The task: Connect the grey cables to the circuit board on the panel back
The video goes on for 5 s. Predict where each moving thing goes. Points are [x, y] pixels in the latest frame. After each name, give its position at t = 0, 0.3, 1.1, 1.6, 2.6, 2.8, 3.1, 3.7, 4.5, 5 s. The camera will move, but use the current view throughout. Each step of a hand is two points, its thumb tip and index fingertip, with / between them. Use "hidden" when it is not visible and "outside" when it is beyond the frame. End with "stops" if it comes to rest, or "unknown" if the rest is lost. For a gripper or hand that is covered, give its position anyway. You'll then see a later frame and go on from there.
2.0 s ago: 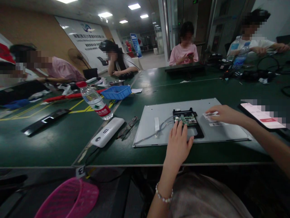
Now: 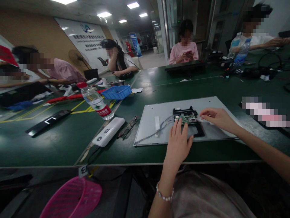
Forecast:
long white tape strip: [157, 123] [159, 124] [163, 128] [160, 122] [162, 121] [161, 119] [164, 118] [162, 117] [159, 114] [159, 114]
short translucent tape piece: [199, 119] [199, 119] [197, 119] [200, 118] [208, 113] stops
left hand: [192, 137]/[189, 124] [167, 122]/[167, 114] [158, 119]/[160, 119] [163, 129]/[164, 128] [164, 130]/[163, 131] [160, 124]/[161, 127] [159, 117]/[159, 119] [174, 108]/[173, 104] [184, 119]/[181, 104] [182, 128]/[181, 106]
right hand: [202, 118]/[200, 117] [203, 118]/[200, 118] [202, 120]/[198, 121] [205, 117]/[200, 116] [212, 113]/[210, 111] [212, 107]/[208, 106] [184, 108]/[181, 107] [186, 103]/[185, 105] [197, 107]/[195, 105] [195, 103]/[193, 103]

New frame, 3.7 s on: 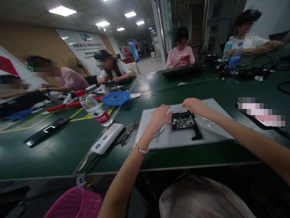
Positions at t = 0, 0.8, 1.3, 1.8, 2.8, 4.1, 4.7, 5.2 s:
short translucent tape piece: [205, 117] [205, 117] [205, 117] [205, 117] [204, 117] [198, 123] stops
left hand: [172, 112]/[170, 109] [181, 123]/[179, 108] [180, 132]/[179, 110] [180, 133]/[179, 110] [188, 130]/[191, 115] [194, 129]/[197, 123] [194, 129]/[196, 124] [180, 116]/[182, 110]
right hand: [184, 107]/[183, 108] [195, 110]/[193, 108] [192, 106]/[190, 106] [188, 112]/[185, 113] [206, 117]/[204, 117] [199, 123]/[198, 122] [198, 125]/[197, 122] [198, 115]/[199, 117]

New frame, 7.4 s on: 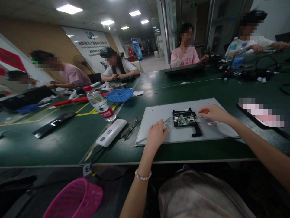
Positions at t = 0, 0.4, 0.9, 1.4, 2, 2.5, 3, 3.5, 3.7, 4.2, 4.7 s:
long white tape strip: [164, 125] [162, 124] [161, 122] [161, 120] [160, 120] [160, 121] [163, 124] hidden hidden hidden hidden
short translucent tape piece: [198, 120] [197, 118] [204, 115] stops
left hand: [166, 128]/[165, 124] [165, 125]/[164, 120] [168, 130]/[169, 127] [160, 125]/[163, 124] [160, 125]/[161, 122] [160, 125]/[161, 120] [166, 122]/[166, 117] [180, 111]/[180, 106] [180, 116]/[179, 108] [181, 117]/[178, 105] [180, 117]/[177, 105]
right hand: [200, 115]/[199, 115] [198, 121]/[196, 118] [205, 114]/[205, 114] [190, 111]/[187, 109] [197, 106]/[194, 108] [195, 110]/[193, 108] [195, 107]/[194, 108] [196, 106]/[195, 107] [195, 105]/[193, 106] [180, 109]/[179, 110] [180, 110]/[180, 113]

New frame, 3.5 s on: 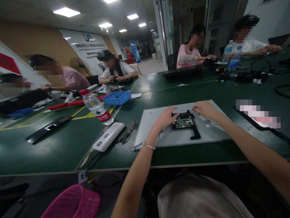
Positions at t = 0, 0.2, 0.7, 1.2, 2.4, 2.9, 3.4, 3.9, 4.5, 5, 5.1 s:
left hand: [178, 114]/[178, 108] [179, 119]/[178, 111] [179, 120]/[177, 108] [179, 120]/[176, 108] [181, 117]/[181, 110] [180, 116]/[178, 112] [177, 115]/[176, 111] stops
right hand: [195, 109]/[193, 110] [194, 108]/[191, 108] [179, 111]/[178, 112] [179, 113]/[179, 115] [205, 112]/[203, 110] [204, 117]/[202, 115] stops

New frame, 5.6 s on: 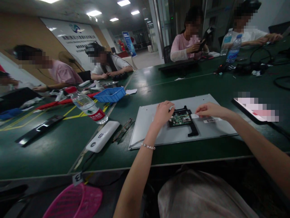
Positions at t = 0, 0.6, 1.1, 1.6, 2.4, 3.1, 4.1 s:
left hand: [174, 107]/[176, 106] [191, 123]/[196, 122] [191, 123]/[196, 118] [189, 123]/[197, 118] [188, 125]/[194, 121] [152, 116]/[153, 111] [154, 117]/[154, 117]

